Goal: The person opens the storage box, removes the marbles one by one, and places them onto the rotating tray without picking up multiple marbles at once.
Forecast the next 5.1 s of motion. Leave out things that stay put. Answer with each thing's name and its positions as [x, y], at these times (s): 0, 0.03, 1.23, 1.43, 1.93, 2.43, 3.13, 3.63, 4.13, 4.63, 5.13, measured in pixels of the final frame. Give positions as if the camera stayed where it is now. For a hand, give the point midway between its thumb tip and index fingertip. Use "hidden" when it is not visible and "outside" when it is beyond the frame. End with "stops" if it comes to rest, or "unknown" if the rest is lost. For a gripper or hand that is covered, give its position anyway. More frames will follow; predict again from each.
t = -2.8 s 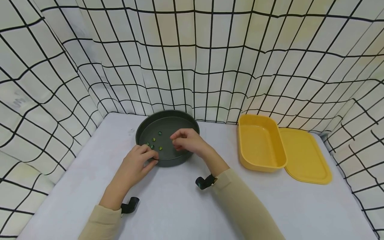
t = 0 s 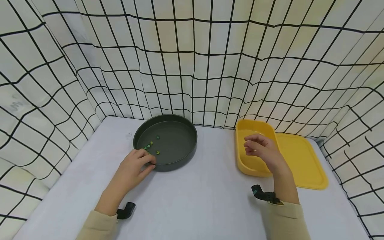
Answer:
blue marble: hidden hidden hidden hidden hidden hidden [243, 151] [233, 148] [217, 146] [202, 145] [190, 146]
right hand: [238, 141] [238, 141] [237, 157] [235, 159] [237, 164] [238, 162] [234, 146] [224, 144] [208, 142] [193, 141] [181, 143]

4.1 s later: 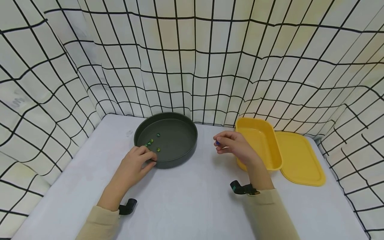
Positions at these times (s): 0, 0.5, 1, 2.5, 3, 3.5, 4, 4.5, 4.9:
blue marble: [217, 143] [202, 143] [190, 144] hidden hidden hidden hidden hidden hidden
right hand: [208, 139] [193, 139] [181, 140] [162, 151] [162, 150] [163, 146] [180, 144] [200, 146] [216, 142]

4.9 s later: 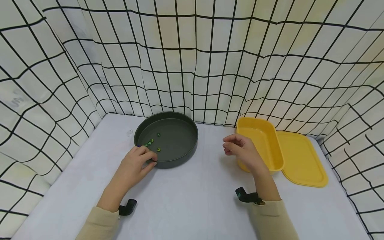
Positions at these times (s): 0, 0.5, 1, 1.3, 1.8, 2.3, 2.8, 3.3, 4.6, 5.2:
right hand: [216, 142] [230, 141] [237, 144] [238, 146] [238, 152] [235, 158] [235, 161] [237, 162] [237, 163] [235, 146]

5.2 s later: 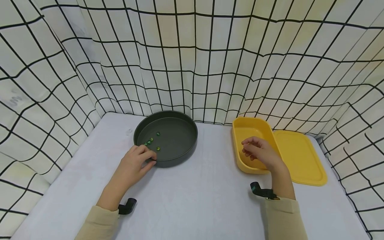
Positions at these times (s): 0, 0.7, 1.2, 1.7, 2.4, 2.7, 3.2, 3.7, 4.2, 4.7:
dark glass marble: [244, 151] [236, 149] [227, 149] [218, 153] [199, 157] [189, 152] hidden hidden hidden hidden
right hand: [235, 145] [228, 143] [219, 146] [210, 150] [191, 154] [182, 149] [168, 147] [166, 148] [166, 148] [177, 141]

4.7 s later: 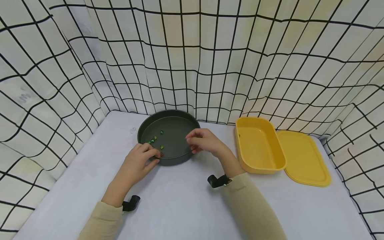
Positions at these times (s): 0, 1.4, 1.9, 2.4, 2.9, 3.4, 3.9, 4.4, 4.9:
amber brown marble: [239, 136] hidden hidden hidden [243, 133] [236, 128] [224, 126] [211, 130] [199, 134]
right hand: [181, 140] [230, 133] [230, 137] [232, 140] [237, 128] [231, 122] [219, 122] [206, 126] [194, 130]

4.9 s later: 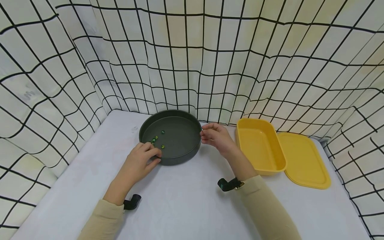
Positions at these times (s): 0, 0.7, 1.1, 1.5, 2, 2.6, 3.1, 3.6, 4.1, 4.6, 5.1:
amber brown marble: [202, 133] [192, 139] hidden hidden hidden hidden hidden hidden hidden [146, 136] [146, 136]
right hand: [196, 130] [185, 136] [182, 139] [182, 139] [183, 141] [185, 142] [198, 139] [222, 138] [240, 146] [245, 158] [242, 164]

